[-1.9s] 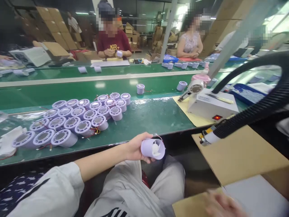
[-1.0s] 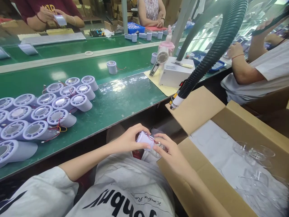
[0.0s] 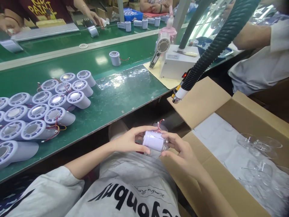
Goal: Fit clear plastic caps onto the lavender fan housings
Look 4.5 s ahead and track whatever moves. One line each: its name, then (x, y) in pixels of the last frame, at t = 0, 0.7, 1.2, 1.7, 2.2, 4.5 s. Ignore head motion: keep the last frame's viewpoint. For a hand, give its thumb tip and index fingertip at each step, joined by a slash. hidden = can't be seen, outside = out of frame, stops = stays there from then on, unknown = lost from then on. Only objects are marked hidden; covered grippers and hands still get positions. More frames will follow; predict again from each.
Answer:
lavender fan housing: (154, 141) (154, 143) (154, 145) (154, 144) (155, 144) (119, 58)
lavender fan housing: (86, 78) (86, 78) (86, 78) (86, 78) (86, 78) (133, 133)
clear plastic cap: (163, 143) (164, 146) (164, 148) (164, 145) (163, 145) (120, 62)
left hand: (152, 155)/(159, 129) (150, 158)/(158, 132) (149, 160)/(159, 133) (151, 156)/(158, 134) (151, 157)/(160, 130) (133, 118)/(138, 126)
right hand: (161, 151)/(160, 137) (164, 144)/(160, 137) (164, 133)/(157, 144) (164, 133)/(152, 149) (163, 154)/(160, 135) (145, 189)/(143, 177)

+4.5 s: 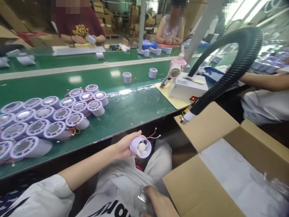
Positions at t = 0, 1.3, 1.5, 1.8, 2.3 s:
lavender fan housing: (141, 147) (159, 158) (160, 159) (160, 161) (159, 163)
clear plastic cap: (144, 202) (166, 166) (169, 165) (168, 165) (169, 168)
left hand: (142, 132)/(146, 140) (157, 170)/(165, 147) (157, 175)/(167, 147) (156, 176)/(167, 150) (154, 176)/(166, 151)
right hand: (145, 215)/(144, 199) (165, 169)/(165, 155) (167, 169)/(167, 155) (170, 166)/(167, 155) (172, 154)/(164, 161)

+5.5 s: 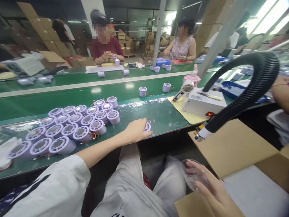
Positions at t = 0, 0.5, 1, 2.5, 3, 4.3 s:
lavender fan housing: (147, 127) (165, 182) (161, 180) (173, 174) (173, 180) (174, 186)
clear plastic cap: (192, 175) (179, 177) (182, 185) (184, 185) (183, 188) (186, 194)
left hand: (153, 132)/(147, 129) (175, 173)/(171, 183) (170, 175)/(170, 167) (171, 185)/(175, 163) (166, 199)/(178, 169) (165, 202)/(180, 176)
right hand: (196, 178)/(187, 163) (176, 181)/(168, 167) (180, 189)/(171, 175) (181, 190)/(176, 176) (178, 197)/(179, 176) (186, 175)/(173, 191)

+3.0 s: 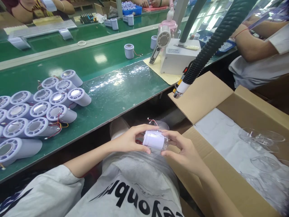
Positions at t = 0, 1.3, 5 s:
lavender fan housing: (154, 140) (156, 144) (111, 51)
lavender fan housing: (60, 99) (60, 99) (136, 137)
clear plastic cap: (164, 143) (166, 146) (112, 56)
left hand: (151, 156)/(159, 129) (151, 158)/(161, 134) (136, 126)/(142, 131)
right hand: (161, 150)/(160, 134) (166, 131)/(157, 147) (153, 145)/(146, 131)

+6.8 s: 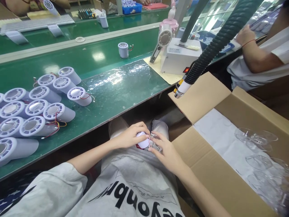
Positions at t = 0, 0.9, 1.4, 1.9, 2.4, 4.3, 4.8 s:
lavender fan housing: (143, 140) (151, 139) (152, 145) (155, 149) (159, 147) hidden (127, 48)
clear plastic cap: (156, 143) (162, 140) (163, 146) (166, 150) (170, 150) hidden (127, 53)
left hand: (149, 136)/(150, 138) (150, 151)/(157, 131) (151, 162)/(158, 133) (152, 167)/(160, 136) (153, 164)/(165, 135) unknown
right hand: (150, 146)/(147, 140) (165, 134)/(164, 141) (161, 156)/(158, 138) (166, 155)/(162, 140) (172, 141)/(163, 144) (256, 144)/(261, 143) unknown

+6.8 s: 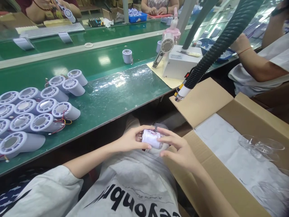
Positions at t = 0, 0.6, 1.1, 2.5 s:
lavender fan housing: (152, 139) (154, 142) (166, 117) (165, 140)
clear plastic cap: (163, 145) (164, 144) (172, 123) (176, 143)
left hand: (153, 150)/(156, 130) (150, 157)/(159, 131) (168, 119)/(167, 110) (159, 153)/(173, 129)
right hand: (159, 149)/(158, 141) (162, 149)/(160, 137) (173, 123)/(173, 119) (178, 133)/(169, 138)

